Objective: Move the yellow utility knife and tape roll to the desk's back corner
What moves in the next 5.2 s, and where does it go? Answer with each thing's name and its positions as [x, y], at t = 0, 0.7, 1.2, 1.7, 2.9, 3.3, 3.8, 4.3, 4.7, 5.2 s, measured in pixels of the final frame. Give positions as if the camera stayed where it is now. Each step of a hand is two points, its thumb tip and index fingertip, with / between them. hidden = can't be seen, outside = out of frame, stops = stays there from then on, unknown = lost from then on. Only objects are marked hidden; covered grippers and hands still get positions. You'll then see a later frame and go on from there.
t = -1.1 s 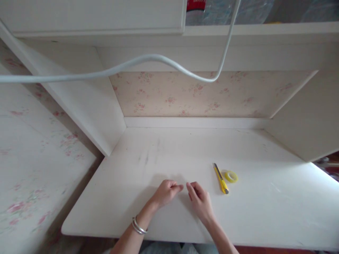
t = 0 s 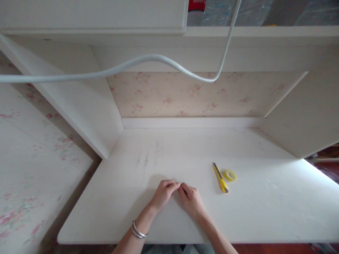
yellow utility knife: [221, 179] [221, 179] [221, 179] [221, 179] [221, 179] [221, 179] [221, 179] [221, 179] [190, 175] [163, 166]
small yellowish tape roll: [230, 174] [230, 174] [230, 174] [230, 174] [230, 174] [230, 174] [230, 174] [229, 177] [198, 175] [176, 173]
yellow tape roll: [230, 177] [230, 177] [230, 177] [230, 177] [230, 177] [230, 177] [230, 177] [229, 180] [198, 178] [176, 176]
left hand: [180, 183]/[171, 191] [179, 184]/[171, 192] [179, 184]/[170, 191] [180, 183]/[170, 191] [180, 184]/[171, 191] [180, 184]/[171, 191] [180, 183]/[171, 191] [182, 184]/[172, 192] [185, 190]/[185, 181] [158, 173]/[163, 170]
right hand: [179, 186]/[180, 196] [178, 188]/[179, 196] [178, 187]/[179, 196] [178, 187]/[179, 196] [178, 188]/[178, 196] [178, 188]/[178, 196] [187, 185]/[185, 190] [230, 182]/[223, 169] [196, 179]/[194, 169] [177, 180]/[176, 168]

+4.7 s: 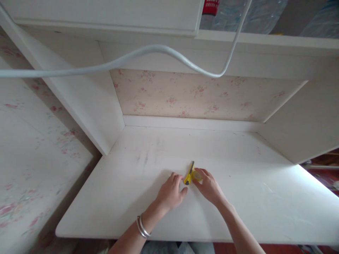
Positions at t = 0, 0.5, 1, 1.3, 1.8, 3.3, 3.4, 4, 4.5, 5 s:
yellow utility knife: [189, 174] [163, 165] [137, 142] [137, 141] [137, 141] [137, 141] [138, 140] [135, 136] stops
small yellowish tape roll: [198, 175] [176, 172] [173, 175] [169, 169] [147, 155] [141, 134] [141, 134] [135, 132] stops
yellow tape roll: [197, 178] [176, 175] [172, 177] [169, 173] [148, 158] [135, 147] [135, 148] [135, 143] stops
left hand: [185, 189]/[184, 180] [158, 171]/[163, 168] [135, 146]/[139, 143] [166, 178]/[168, 162] [150, 161]/[149, 152] [136, 141]/[140, 132] [136, 144]/[141, 135] [136, 142]/[138, 133] [158, 150]/[161, 147] [184, 173]/[186, 178]
right hand: [195, 179]/[193, 169] [177, 178]/[176, 167] [174, 181]/[174, 170] [169, 176]/[173, 166] [175, 180]/[174, 175] [174, 182]/[170, 182] [174, 183]/[169, 183] [174, 183]/[169, 183] [173, 183]/[169, 183] [176, 184]/[172, 178]

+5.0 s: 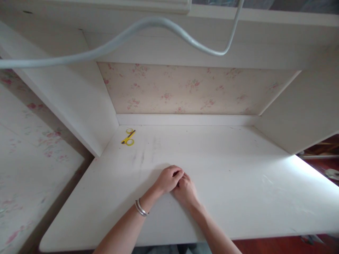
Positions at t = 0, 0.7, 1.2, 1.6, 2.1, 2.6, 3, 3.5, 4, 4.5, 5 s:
left hand: [183, 170]/[185, 175] [180, 169]/[184, 168] [180, 169]/[184, 168] [180, 169]/[184, 168] [180, 169]/[184, 168] [180, 169]/[184, 168] [180, 169]/[184, 168] [180, 169]/[184, 168] [180, 169]/[184, 168] [178, 170]/[182, 166] [131, 140]/[132, 131]
right hand: [175, 182]/[170, 176] [172, 179]/[168, 166] [173, 180]/[169, 169] [173, 179]/[169, 168] [174, 179]/[169, 169] [174, 179]/[170, 168] [174, 179]/[170, 168] [174, 179]/[170, 169] [174, 179]/[169, 169] [174, 178]/[168, 170] [172, 171]/[166, 169]

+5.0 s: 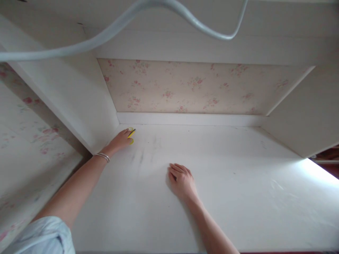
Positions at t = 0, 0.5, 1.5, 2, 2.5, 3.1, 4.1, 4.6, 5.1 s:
yellow utility knife: [130, 135] [131, 134] [176, 187] [172, 187] [172, 187] [172, 187] [174, 186] [174, 187] [190, 186]
small yellowish tape roll: [131, 130] [131, 130] [168, 174] [168, 172] [180, 182] [182, 180] [200, 175] [234, 175] [235, 174]
yellow tape roll: [130, 141] [132, 141] [185, 194] [181, 181] [180, 184] [181, 183] [199, 178] [233, 178] [234, 178]
left hand: [131, 139]/[132, 130] [133, 138]/[134, 132] [173, 188]/[175, 171] [170, 175]/[171, 165] [180, 188]/[184, 171] [171, 180]/[166, 187] [176, 181]/[169, 188] [178, 183]/[169, 190] [193, 183]/[185, 186]
right hand: [172, 173]/[166, 170] [172, 172]/[167, 169] [192, 188]/[188, 178] [183, 187]/[183, 174] [183, 190]/[182, 173] [182, 188]/[183, 173] [199, 181]/[201, 167] [230, 177]/[239, 167] [236, 177]/[247, 169]

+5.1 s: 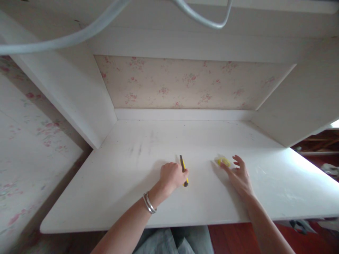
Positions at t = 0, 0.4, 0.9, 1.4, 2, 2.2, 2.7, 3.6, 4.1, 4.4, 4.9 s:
yellow utility knife: [184, 171] [216, 165] [213, 164] stops
left hand: [187, 169]/[180, 173] [222, 166]/[214, 168] [183, 160]/[179, 171] [168, 156]/[168, 166] [171, 155]/[170, 168] [170, 156]/[169, 167] [171, 156]/[173, 169] [170, 156]/[167, 168] [170, 156]/[168, 169] stops
right hand: [225, 164]/[235, 157] [245, 163]/[245, 163] [211, 165]/[209, 163] [168, 152]/[168, 163] stops

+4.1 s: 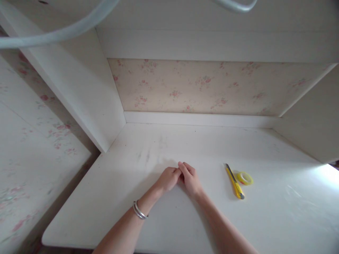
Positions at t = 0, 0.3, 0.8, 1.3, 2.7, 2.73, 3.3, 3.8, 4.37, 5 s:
yellow utility knife: [235, 182] [235, 182] [235, 182] [235, 182] [163, 163] [163, 162] [145, 143] stops
small yellowish tape roll: [246, 177] [246, 177] [246, 177] [246, 177] [171, 160] [171, 160] [162, 161] [162, 161] [141, 146] [145, 136]
yellow tape roll: [245, 181] [245, 181] [245, 181] [245, 181] [171, 163] [172, 163] [162, 164] [162, 164] [144, 154] [144, 154]
left hand: [182, 167]/[180, 182] [182, 167]/[179, 182] [182, 167]/[182, 183] [182, 167]/[184, 181] [163, 170]/[171, 162] [161, 169]/[170, 161] [142, 146]/[149, 143] [165, 166]/[168, 160] [145, 148]/[145, 144] [142, 140]/[145, 136]
right hand: [180, 164]/[181, 176] [180, 164]/[182, 175] [179, 164]/[182, 175] [179, 164]/[181, 175] [175, 168]/[175, 158] [175, 168]/[175, 158] [174, 171]/[169, 163] [175, 171]/[171, 163] [175, 169]/[171, 162] [177, 166]/[173, 161]

